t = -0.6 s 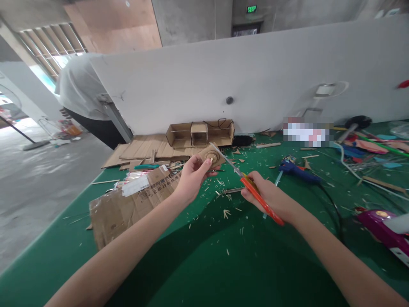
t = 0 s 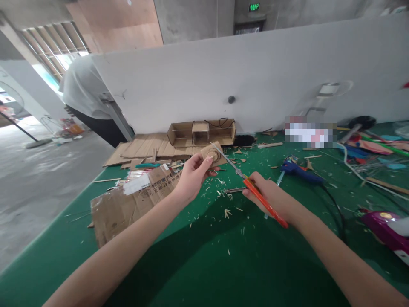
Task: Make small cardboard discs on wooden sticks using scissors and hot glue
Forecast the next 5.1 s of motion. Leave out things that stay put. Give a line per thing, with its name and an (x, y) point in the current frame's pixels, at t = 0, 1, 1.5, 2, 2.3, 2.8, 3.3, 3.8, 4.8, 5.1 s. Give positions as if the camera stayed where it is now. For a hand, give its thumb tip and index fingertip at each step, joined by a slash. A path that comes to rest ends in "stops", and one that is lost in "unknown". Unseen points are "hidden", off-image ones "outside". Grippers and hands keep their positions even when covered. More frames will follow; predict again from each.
left hand: (212, 157)/(213, 157) (218, 158)/(217, 160) (215, 156)/(216, 160) (217, 157)/(211, 166) (215, 156)/(212, 164) (213, 154)/(211, 158) (211, 153)/(212, 152) (214, 156)/(214, 155) (216, 157)/(217, 157) (216, 157)/(217, 157)

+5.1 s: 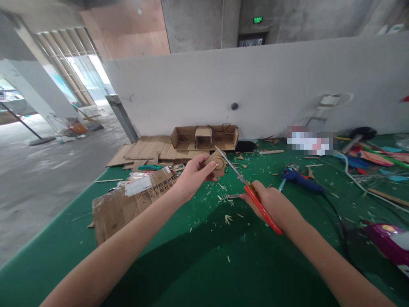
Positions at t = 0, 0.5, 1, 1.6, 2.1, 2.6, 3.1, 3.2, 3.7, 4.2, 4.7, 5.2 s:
small cardboard disc on a wooden stick: (217, 165) (223, 170) (221, 166) (216, 163) stops
left hand: (219, 162)/(220, 162) (225, 170)/(225, 166) (222, 166)/(221, 165) (216, 160)/(217, 159) stops

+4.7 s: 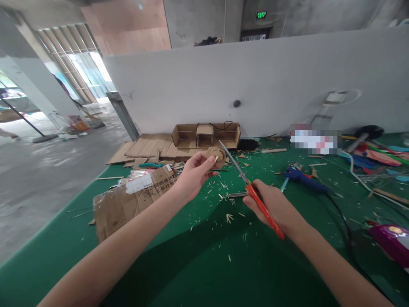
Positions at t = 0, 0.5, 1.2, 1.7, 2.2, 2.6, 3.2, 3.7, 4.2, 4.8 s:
left hand: (216, 158)/(215, 157) (217, 158)/(215, 161) (216, 157)/(216, 159) (217, 158)/(216, 162) (218, 159)/(214, 164) (218, 157)/(216, 163) (213, 155)/(212, 156) (215, 156)/(213, 158) (213, 154)/(213, 156) (212, 153)/(206, 152)

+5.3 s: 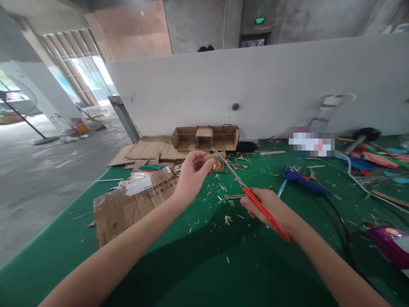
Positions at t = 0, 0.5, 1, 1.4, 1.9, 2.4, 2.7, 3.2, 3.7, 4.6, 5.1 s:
left hand: (213, 160)/(208, 156) (217, 165)/(213, 150) (215, 163)/(208, 151) (213, 160)/(208, 149) (215, 161)/(208, 158) (216, 162)/(210, 158) (217, 163)/(211, 159) (215, 162)/(208, 157) (217, 164)/(211, 154) stops
right hand: (238, 199)/(248, 206) (238, 196)/(251, 206) (237, 195)/(249, 207) (240, 197)/(238, 196) (239, 199)/(242, 201) (241, 197)/(243, 204) (238, 197)/(248, 207) (241, 198)/(243, 207) (238, 199)/(245, 210) (239, 195)/(249, 204) (240, 198)/(241, 199)

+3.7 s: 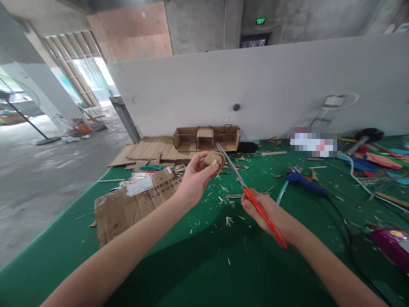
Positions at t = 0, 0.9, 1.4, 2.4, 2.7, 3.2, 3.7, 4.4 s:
right hand: (240, 200)/(246, 211) (240, 196)/(250, 205) (241, 199)/(242, 200) (242, 197)/(250, 207) (242, 196)/(252, 208) (243, 197)/(252, 205) (242, 198)/(245, 201) (242, 196)/(257, 210)

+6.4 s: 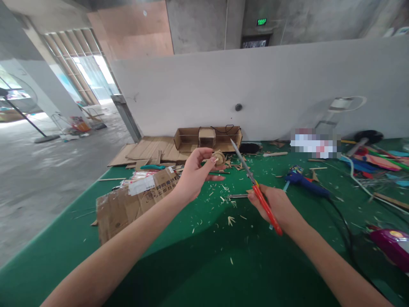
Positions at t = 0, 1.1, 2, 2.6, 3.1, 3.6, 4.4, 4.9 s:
scissors with red and yellow handles: (256, 187) (252, 191) (251, 191) (253, 189) (261, 176) (265, 167) (257, 166) (252, 166)
dark pen: (239, 196) (239, 196) (239, 196) (239, 196) (239, 196) (239, 196) (239, 196) (235, 187)
left hand: (218, 158)/(213, 153) (221, 160)/(222, 154) (219, 159)/(217, 156) (221, 162)/(219, 154) (217, 165)/(213, 159) (218, 169)/(217, 163) (223, 201)/(236, 192) (221, 197)/(224, 190)
right hand: (247, 194)/(251, 197) (245, 196)/(259, 207) (244, 197)/(255, 203) (245, 193)/(257, 206) (265, 184)/(267, 180) (264, 172)/(264, 165) unknown

